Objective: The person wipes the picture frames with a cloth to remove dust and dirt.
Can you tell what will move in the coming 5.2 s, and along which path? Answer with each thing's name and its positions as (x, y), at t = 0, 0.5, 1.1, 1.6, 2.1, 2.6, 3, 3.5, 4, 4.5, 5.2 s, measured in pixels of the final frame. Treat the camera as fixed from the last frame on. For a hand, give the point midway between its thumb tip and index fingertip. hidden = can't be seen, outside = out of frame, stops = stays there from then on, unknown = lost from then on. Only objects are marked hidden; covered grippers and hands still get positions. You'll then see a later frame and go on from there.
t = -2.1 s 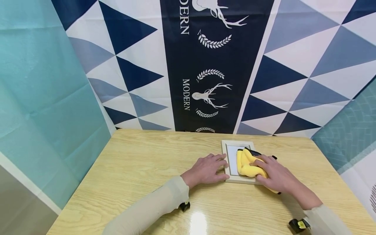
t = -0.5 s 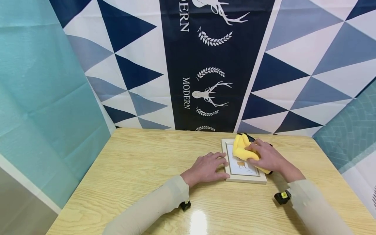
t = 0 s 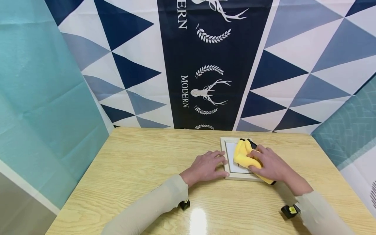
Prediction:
yellow cleaning cloth: (248, 157) (250, 165) (253, 158) (257, 147) (259, 140) (256, 138) (250, 141) (250, 141) (251, 144) (255, 153) (258, 162)
right hand: (254, 164) (256, 171) (263, 161) (265, 150) (266, 142) (262, 139) (256, 138) (257, 139) (257, 143) (261, 153) (263, 162)

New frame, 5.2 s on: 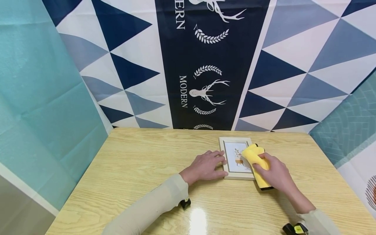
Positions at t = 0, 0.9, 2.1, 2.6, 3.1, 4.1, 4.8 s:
yellow cleaning cloth: (256, 162) (251, 144) (252, 151) (255, 160) (256, 159) (250, 145) (257, 138)
right hand: (262, 161) (256, 142) (258, 150) (261, 160) (261, 159) (256, 143) (264, 136)

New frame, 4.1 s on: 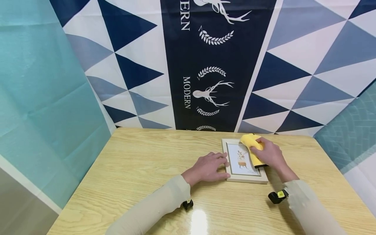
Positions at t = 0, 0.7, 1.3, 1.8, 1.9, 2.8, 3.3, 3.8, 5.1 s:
yellow cleaning cloth: (253, 147) (261, 140) (250, 137) (234, 139) (232, 139) (231, 142) (241, 142) (250, 142) (228, 142)
right hand: (260, 145) (268, 139) (255, 136) (240, 138) (238, 139) (235, 144) (247, 144) (257, 144) (234, 143)

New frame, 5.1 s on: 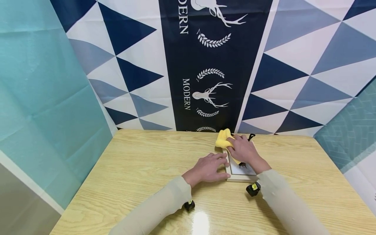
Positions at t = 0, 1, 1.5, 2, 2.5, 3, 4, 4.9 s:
yellow cleaning cloth: (227, 142) (237, 142) (246, 142) (244, 143) (236, 142) (232, 142) (239, 129) (226, 140)
right hand: (234, 143) (246, 142) (254, 143) (251, 147) (242, 144) (236, 145) (245, 127) (230, 139)

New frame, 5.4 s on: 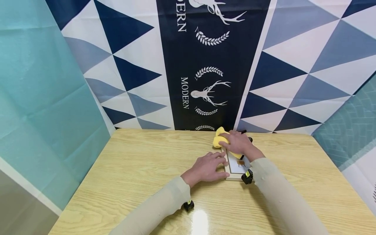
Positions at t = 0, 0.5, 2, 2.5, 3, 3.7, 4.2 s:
yellow cleaning cloth: (224, 140) (227, 140) (237, 140) (223, 140) (225, 140) (243, 140) (245, 140)
right hand: (226, 139) (230, 137) (241, 139) (226, 140) (228, 140) (248, 138) (250, 139)

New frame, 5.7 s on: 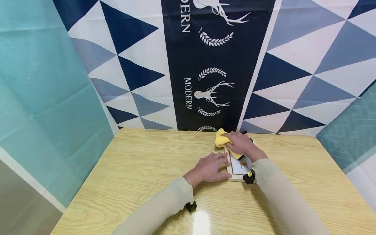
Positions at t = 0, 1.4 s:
yellow cleaning cloth: (226, 140) (272, 143)
right hand: (229, 139) (277, 143)

